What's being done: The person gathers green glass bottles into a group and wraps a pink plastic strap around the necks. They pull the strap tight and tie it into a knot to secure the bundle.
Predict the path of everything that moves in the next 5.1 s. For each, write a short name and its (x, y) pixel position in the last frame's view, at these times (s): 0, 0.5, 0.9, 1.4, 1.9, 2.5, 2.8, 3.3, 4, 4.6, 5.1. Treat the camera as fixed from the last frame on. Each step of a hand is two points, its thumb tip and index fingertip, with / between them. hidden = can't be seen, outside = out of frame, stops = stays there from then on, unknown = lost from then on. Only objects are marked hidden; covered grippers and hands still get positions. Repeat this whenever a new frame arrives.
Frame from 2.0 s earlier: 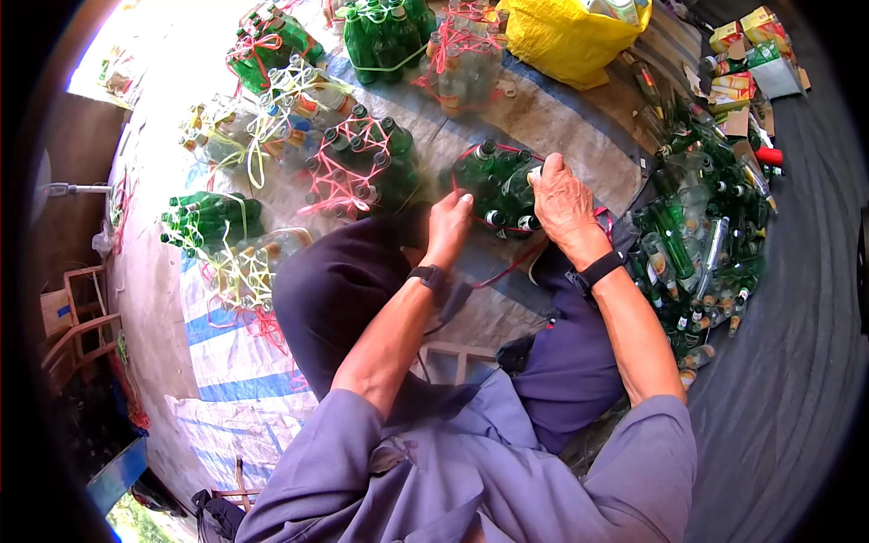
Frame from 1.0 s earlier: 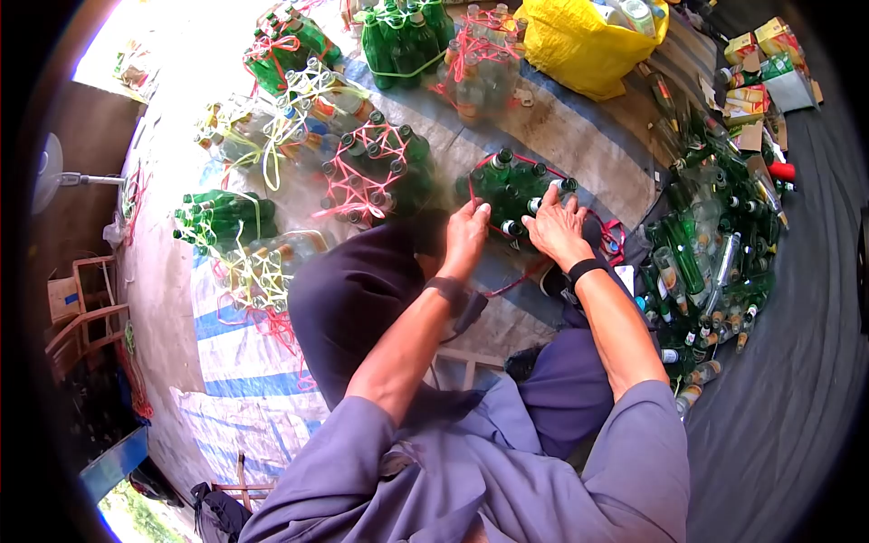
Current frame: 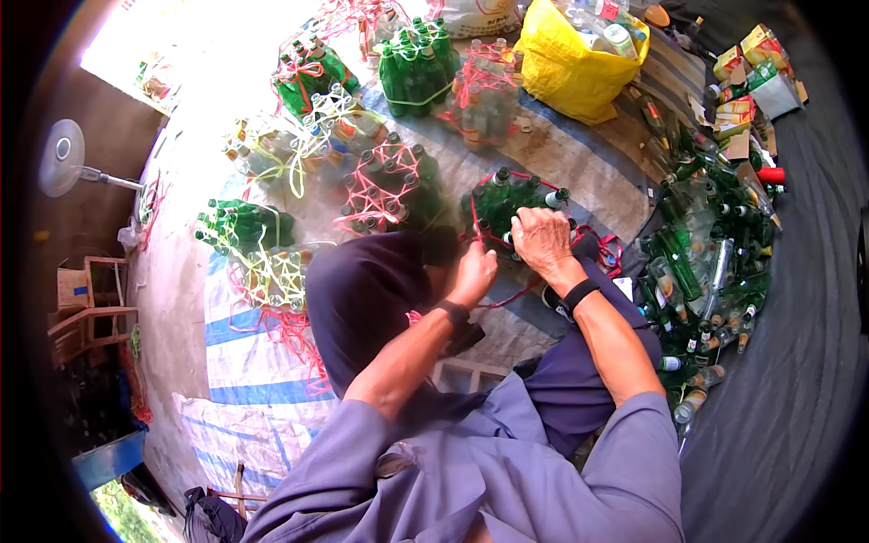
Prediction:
bundle of green glass bottles: (511, 210) (516, 212) (519, 211) (526, 213) (526, 210) (527, 209) stops
pink plastic strap: (482, 240) (492, 265) (486, 252) (498, 252) (495, 256) (505, 242) (513, 233) (514, 230) (514, 254) (517, 253) (530, 254)
left hand: (492, 248)/(485, 248) (502, 292)/(503, 290) (472, 227)/(467, 212) (501, 193)/(493, 178) (503, 190)/(501, 184) (497, 189)/(499, 184) (495, 188)/(499, 184) (495, 190)/(499, 184) (500, 194)/(502, 186) (531, 243)/(538, 227) (530, 239)/(548, 223)
right hand: (514, 216)/(523, 218) (483, 239)/(478, 244) (481, 244)/(483, 252) (472, 260)/(469, 260) (477, 265)/(474, 265) (505, 239)/(505, 250) (521, 230)/(524, 238) (528, 234)/(527, 241) (513, 257)/(508, 262) (511, 251)/(503, 251) (514, 245)/(511, 246)

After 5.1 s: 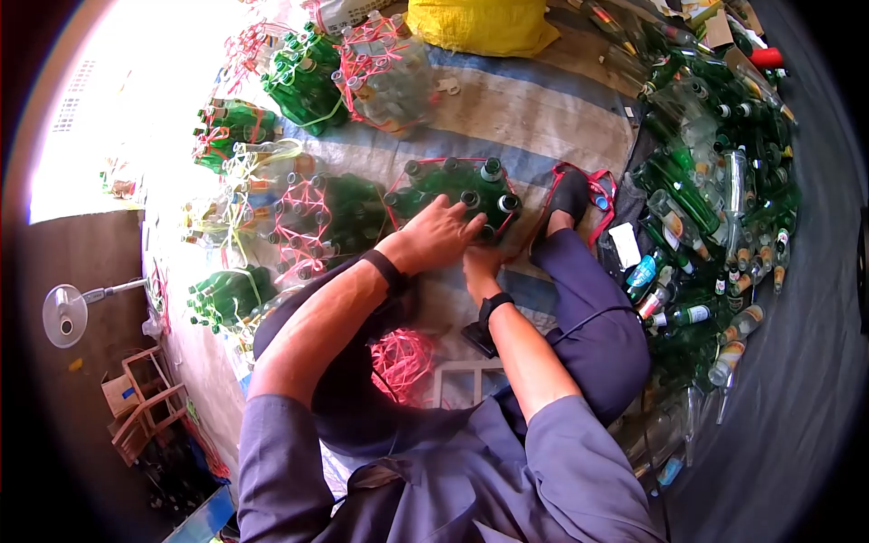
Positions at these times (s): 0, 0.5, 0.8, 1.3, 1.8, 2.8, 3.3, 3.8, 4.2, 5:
pink plastic strap: (483, 244) (478, 246) (468, 244) (455, 236) (454, 235) (464, 251) (474, 253) (474, 258) (473, 262) (479, 265)
left hand: (462, 238)/(481, 210) (461, 239)/(463, 210) (438, 232)/(437, 217) (417, 208)/(418, 198) (422, 188)/(422, 185) (457, 257)/(445, 204) (458, 242)/(441, 197) (445, 235)/(439, 199) (448, 236)/(433, 190) (441, 229)/(427, 191)
right hand: (460, 241)/(459, 242) (454, 234)/(457, 238) (460, 227)/(462, 235) (461, 234)/(462, 249) (461, 234)/(459, 247) (470, 253)/(480, 265) (481, 255)/(489, 265) (486, 262)/(492, 270) (481, 267)/(489, 276) (487, 272)/(497, 280)

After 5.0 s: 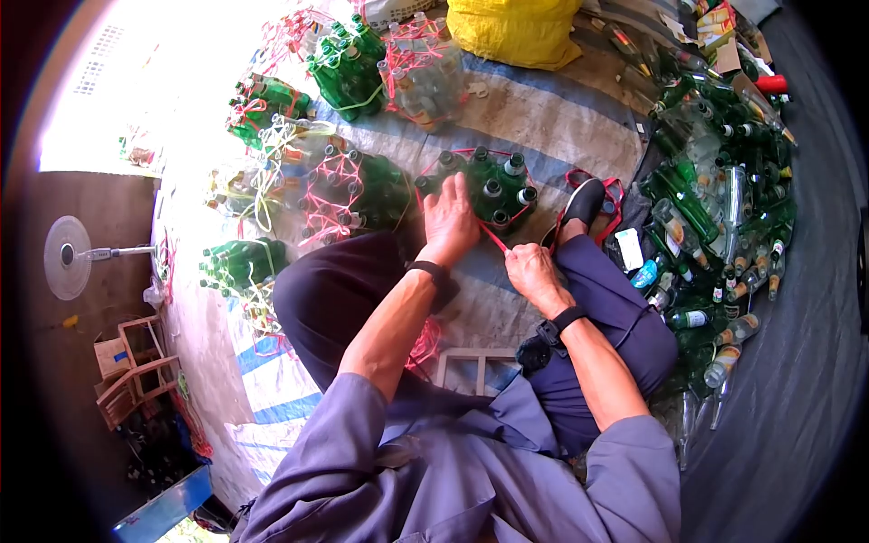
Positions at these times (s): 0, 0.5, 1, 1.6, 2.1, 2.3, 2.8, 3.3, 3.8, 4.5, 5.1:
pink plastic strap: (498, 242) (497, 229) (507, 211) (516, 215) stops
left hand: (467, 208)/(458, 171) (468, 211)/(459, 174) (467, 209)/(457, 171) (490, 222)/(501, 184) (495, 224)/(513, 187) (494, 221)/(514, 186) (497, 215)/(514, 189) (493, 213)/(500, 200) (482, 183)/(484, 180) (488, 167)/(489, 169) (503, 216)/(509, 169)
right hand: (505, 248)/(513, 258) (511, 237)/(519, 243) (521, 205)/(527, 214) (520, 212)/(524, 220) (511, 208)/(524, 214) (509, 208)/(527, 215) (507, 203)/(523, 213) (514, 210)/(518, 211) (520, 211)/(520, 211) (519, 209)/(522, 213) (520, 215)/(527, 224)

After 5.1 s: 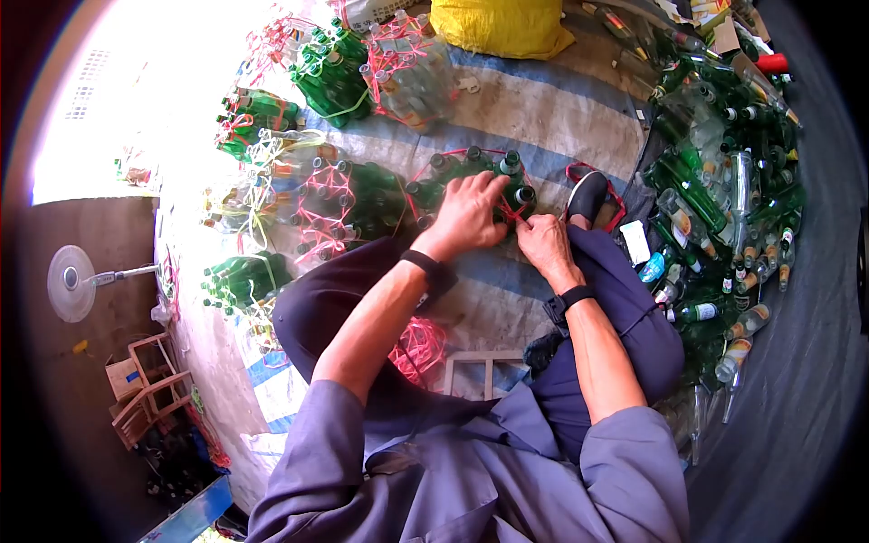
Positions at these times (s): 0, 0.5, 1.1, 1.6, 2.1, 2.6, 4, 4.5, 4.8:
bundle of green glass bottles: (471, 187) (471, 190) (471, 189) (467, 196) (467, 196) (471, 193) (469, 211) stops
pink plastic strap: (516, 216) (521, 219) (522, 224) (517, 222) (515, 223) (512, 224) (499, 265) stops
left hand: (500, 222)/(504, 172) (511, 221)/(498, 172) (508, 218)/(501, 176) (481, 230)/(464, 180) (447, 229)/(416, 212) (439, 218)/(429, 211) (486, 253)/(482, 205) (487, 246)/(486, 204) (483, 244)/(486, 204)
right hand: (518, 219)/(527, 228) (531, 219)/(536, 230) (527, 228)/(534, 240) (524, 231)/(529, 240) (525, 231)/(531, 239) (521, 237)/(527, 245) (505, 275)/(511, 280) stops

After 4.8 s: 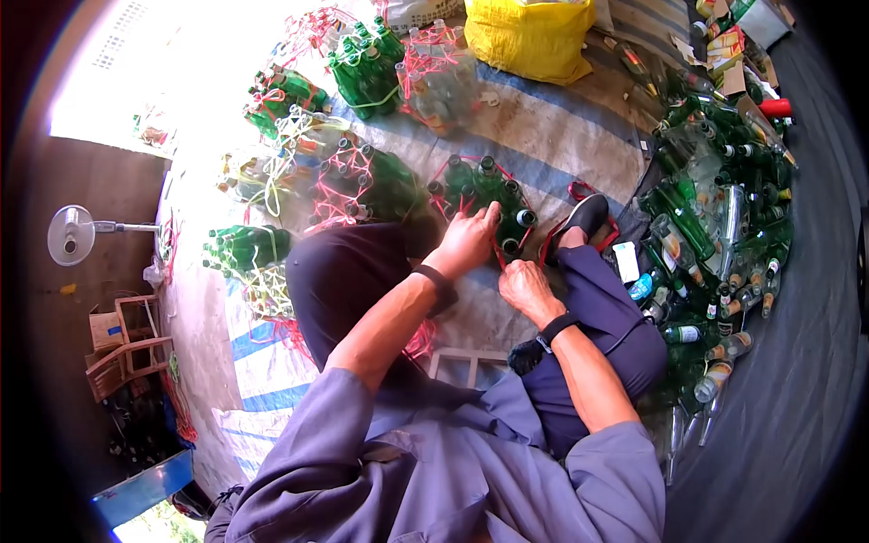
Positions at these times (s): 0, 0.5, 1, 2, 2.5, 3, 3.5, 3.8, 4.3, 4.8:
pink plastic strap: (500, 258) (499, 261) (503, 251) (529, 236) stops
left hand: (486, 236)/(494, 199) (484, 235)/(493, 202) (486, 234)/(494, 202) (507, 235)/(516, 212) (509, 236)/(517, 215) (500, 227)/(511, 210) (493, 229)/(499, 219) (485, 218)/(488, 215) (486, 202)/(488, 200) (488, 214)/(496, 204)
right hand: (506, 270)/(510, 278) (506, 282)/(507, 288) (513, 257)/(517, 265) (526, 230)/(531, 233) (522, 232)/(528, 239) (520, 227)/(526, 230) (527, 234)/(531, 237) (526, 234)/(532, 237) (526, 234)/(528, 237) (532, 238)/(533, 240)

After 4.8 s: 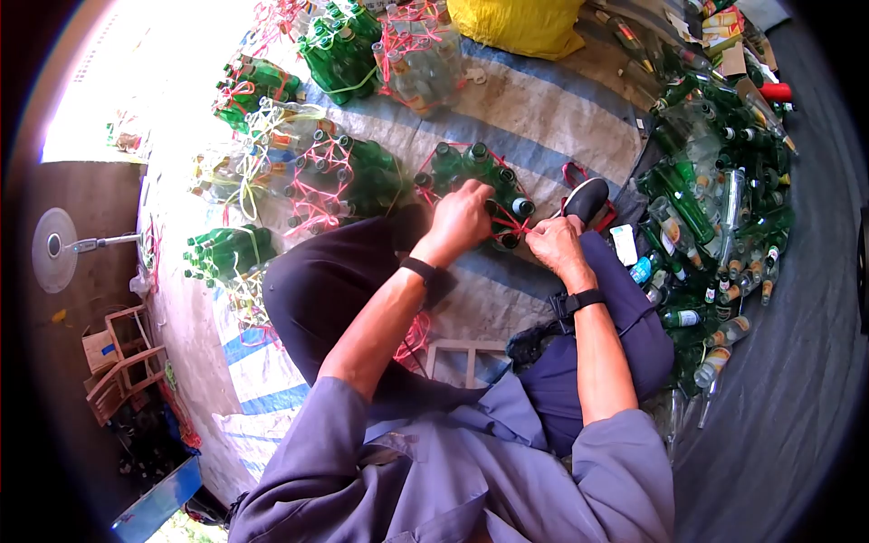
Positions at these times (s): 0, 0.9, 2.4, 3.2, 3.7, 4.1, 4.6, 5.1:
bundle of green glass bottles: (472, 190) (474, 190) (457, 220) stops
pink plastic strap: (520, 228) (528, 227) (485, 283) (497, 288) (498, 291) (500, 310) (501, 326) (486, 338)
left hand: (483, 207)/(491, 196) (517, 225)/(510, 193) (466, 265)/(469, 232) stops
right hand: (530, 231)/(531, 232) (535, 224)/(541, 230) (491, 284)/(503, 290) (516, 287)/(524, 290) (525, 292)/(536, 295) (526, 321)/(540, 327) (521, 345)/(530, 354) (507, 348)/(521, 351)

